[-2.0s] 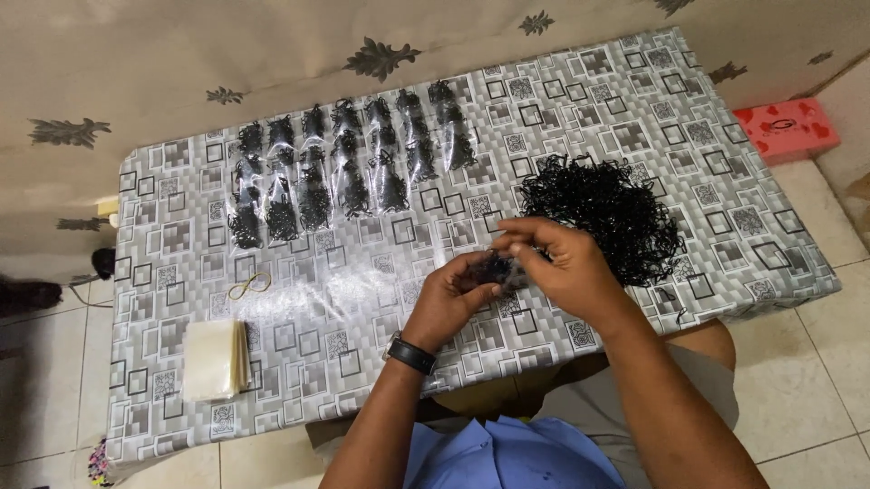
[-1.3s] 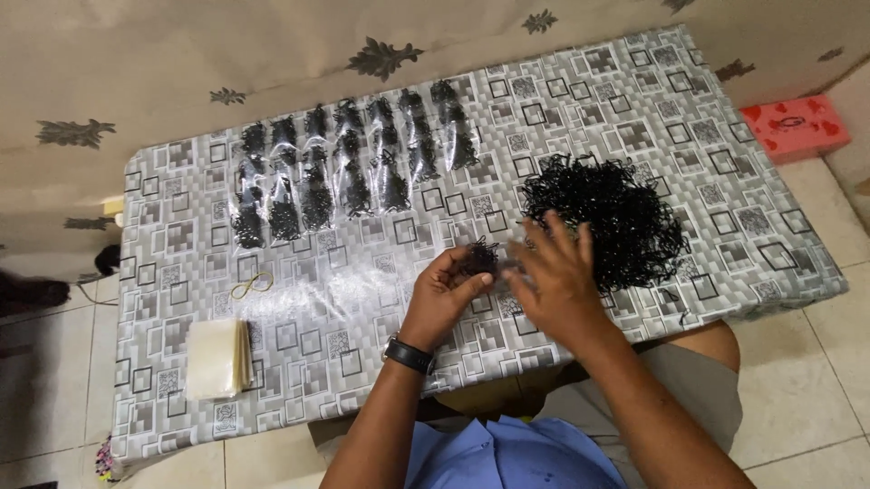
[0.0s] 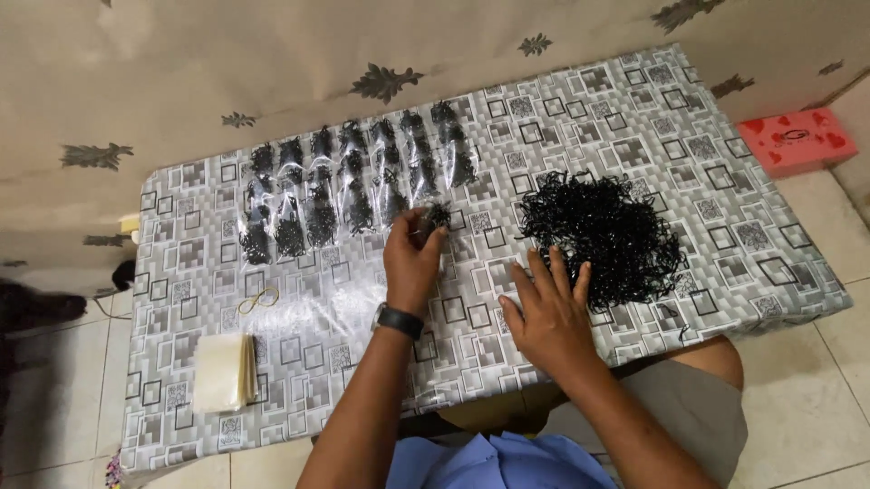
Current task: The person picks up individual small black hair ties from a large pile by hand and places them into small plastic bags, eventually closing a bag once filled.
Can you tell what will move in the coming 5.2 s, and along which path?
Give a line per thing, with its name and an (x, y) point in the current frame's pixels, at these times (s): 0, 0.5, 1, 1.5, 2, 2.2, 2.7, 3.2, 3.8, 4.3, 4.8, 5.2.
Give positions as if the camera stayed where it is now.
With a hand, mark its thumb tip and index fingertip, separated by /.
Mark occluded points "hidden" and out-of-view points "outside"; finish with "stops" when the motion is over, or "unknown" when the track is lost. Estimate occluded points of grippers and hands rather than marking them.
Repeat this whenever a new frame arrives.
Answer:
small plastic bag filled with black hair ties: (432, 221) (427, 196) stops
small clear plastic bag: hidden hidden hidden hidden hidden hidden hidden hidden (223, 352) (222, 358) (190, 368) (389, 307)
left hand: (445, 232)/(424, 210) (456, 228)/(442, 208) (480, 253)/(464, 219) (477, 252)/(463, 222) (476, 251)/(461, 222) (474, 251)/(459, 221) (470, 255)/(461, 224) (287, 347)/(257, 325) (230, 366)/(226, 359) (224, 367)/(222, 366) (163, 373)/(162, 377) (391, 309)/(371, 280)
right hand: (500, 299)/(514, 270) (500, 298)/(513, 267) (496, 295)/(510, 261) (494, 266)/(512, 234) (595, 226)/(597, 211) (590, 218)/(592, 208) (600, 276)/(606, 254) (619, 224)/(617, 211) (584, 249)/(583, 224) (620, 216)/(622, 208) (593, 218)/(604, 192) (575, 239)/(583, 215)

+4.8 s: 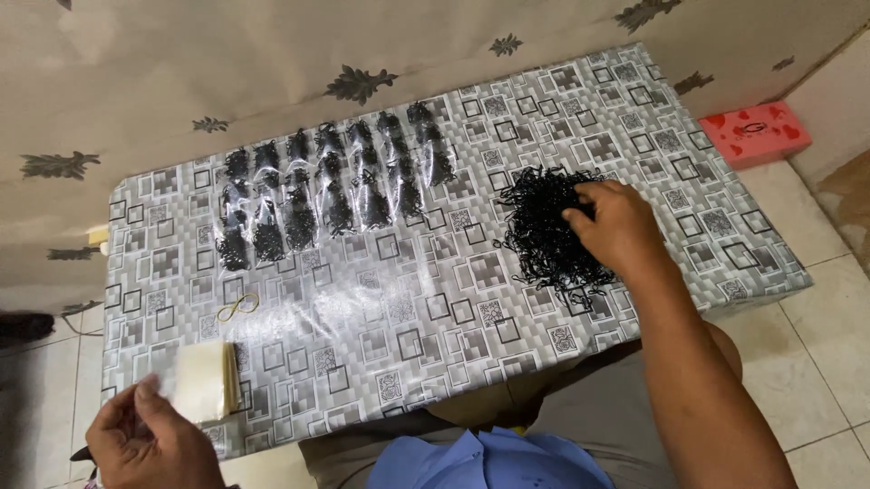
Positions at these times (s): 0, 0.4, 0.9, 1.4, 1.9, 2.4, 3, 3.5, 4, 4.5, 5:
small clear plastic bag: (166, 380) (371, 307) (478, 289) (482, 283) (483, 296) (481, 298) (483, 295) (479, 296) (484, 291) (478, 285) (447, 273)
left hand: (138, 386)/(137, 391) (373, 310)/(351, 282) (476, 281)/(479, 280) (483, 290)/(477, 267) (477, 284)/(472, 282) (470, 280)/(474, 287) (473, 279)/(473, 291) (471, 293)/(473, 270) (498, 317)/(489, 266) (486, 306)/(477, 268) (467, 281)/(442, 242)
right hand: (566, 212)/(576, 187) (551, 234)/(557, 210) (483, 293)/(486, 272) (487, 284)/(478, 264) (494, 277)/(492, 289) (494, 285)/(497, 286) (495, 279)/(500, 282) (480, 300)/(463, 295) (500, 299)/(480, 285) (487, 304)/(477, 282) (547, 248)/(549, 242)

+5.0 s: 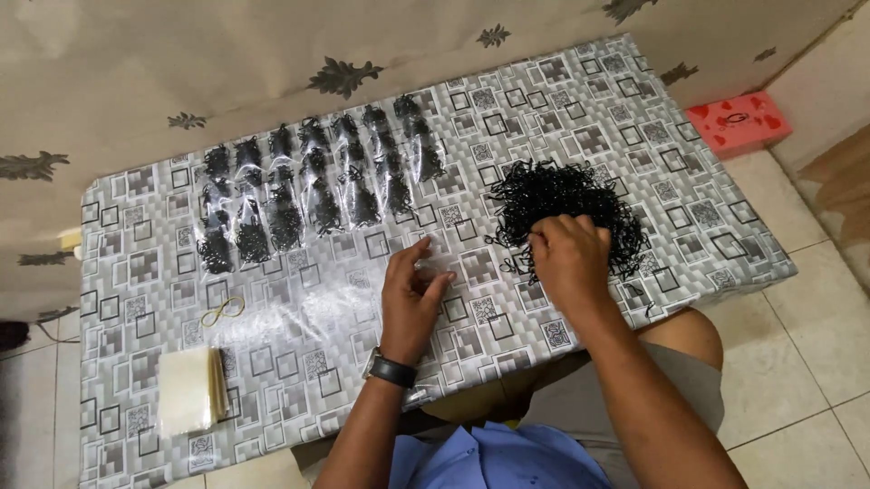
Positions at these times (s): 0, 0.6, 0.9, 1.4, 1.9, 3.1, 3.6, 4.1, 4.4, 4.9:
small clear plastic bag: (434, 269) (451, 268) (451, 270) (446, 270) (448, 270) (448, 272) (453, 268) (441, 266) (414, 233) (410, 253)
left hand: (454, 276)/(428, 238) (469, 278)/(442, 239) (472, 279)/(445, 240) (472, 279)/(445, 241) (475, 280)/(449, 240) (475, 279)/(447, 240) (474, 279)/(448, 240) (466, 275)/(439, 238) (437, 242)/(402, 205) (429, 257)/(401, 228)
right hand: (534, 241)/(536, 235) (475, 252)/(472, 245) (476, 254)/(472, 247) (548, 234)/(551, 223) (513, 245)/(508, 231) (527, 259)/(523, 253) (477, 246)/(472, 237) (505, 244)/(507, 220) (515, 236)/(509, 230) (442, 293)/(438, 280)

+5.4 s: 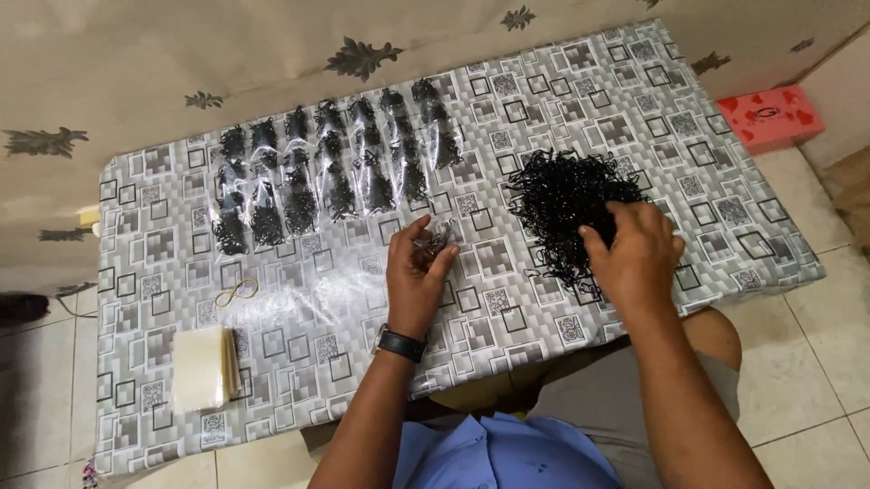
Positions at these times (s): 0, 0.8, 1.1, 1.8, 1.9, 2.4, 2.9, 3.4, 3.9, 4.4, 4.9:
small clear plastic bag: (431, 243) (438, 247) (449, 248) (452, 229) (451, 229) (448, 226) (449, 228) (460, 230) (462, 228) (456, 226) (452, 228)
left hand: (455, 248)/(426, 217) (468, 255)/(436, 215) (473, 260)/(445, 219) (473, 243)/(449, 201) (472, 243)/(446, 201) (469, 239)/(441, 199) (471, 241)/(441, 199) (474, 246)/(449, 203) (474, 245)/(449, 203) (470, 242)/(440, 201) (472, 244)/(441, 201)
right hand: (588, 233)/(609, 208) (567, 238)/(567, 229) (529, 220)/(530, 211) (472, 211)/(466, 206) (470, 210)/(465, 206) (489, 195)/(483, 188) (539, 216)/(540, 200) (489, 206)/(484, 195) (491, 206)/(471, 199) (484, 258)/(477, 251) (572, 258)/(584, 233)

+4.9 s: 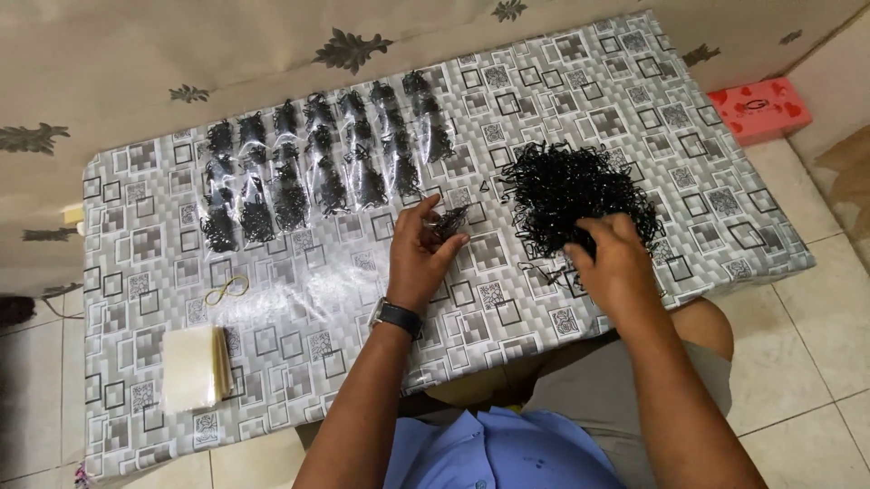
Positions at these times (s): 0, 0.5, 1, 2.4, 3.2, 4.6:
small clear plastic bag: (447, 223) (445, 221) (450, 224) (454, 225) (457, 236) (468, 238)
left hand: (468, 238)/(436, 196) (465, 237)/(434, 195) (468, 239)/(438, 197) (460, 244)/(449, 207) (465, 244)/(461, 224) (467, 247)/(464, 228)
right hand: (568, 251)/(580, 225) (570, 205)/(567, 189) (542, 207)/(543, 197) (481, 217)/(460, 215) (491, 214)/(485, 207) (471, 213)/(472, 219)

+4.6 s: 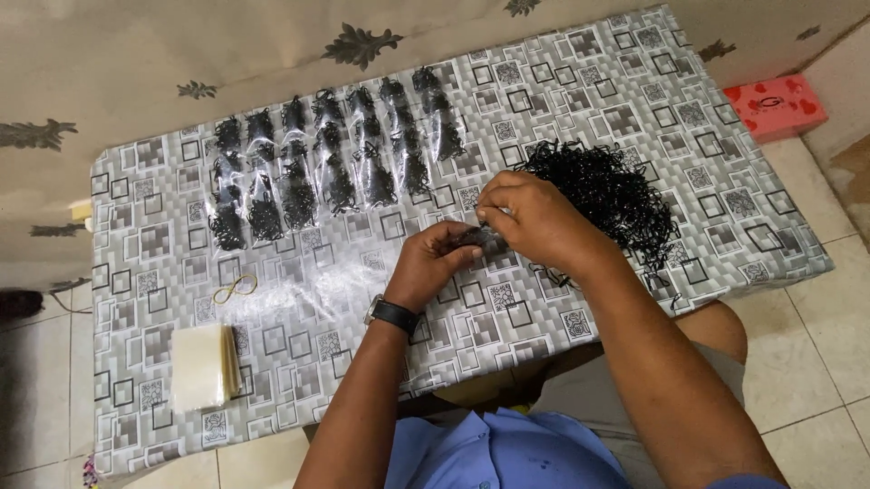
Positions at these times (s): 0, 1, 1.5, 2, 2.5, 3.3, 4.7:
small clear plastic bag: (481, 239) (465, 229) (457, 226) (468, 235) (471, 236) (453, 228) (441, 214)
left hand: (479, 248)/(477, 228) (474, 241)/(469, 222) (457, 227)/(459, 232) (472, 236)/(470, 229) (473, 242)/(471, 233) (460, 236)/(454, 220) (460, 234)/(423, 191)
right hand: (485, 213)/(486, 220) (505, 212)/(498, 196) (550, 227)/(544, 217) (532, 217)/(530, 209) (484, 211)/(478, 201) (486, 222)/(475, 197) (453, 199)/(456, 181)

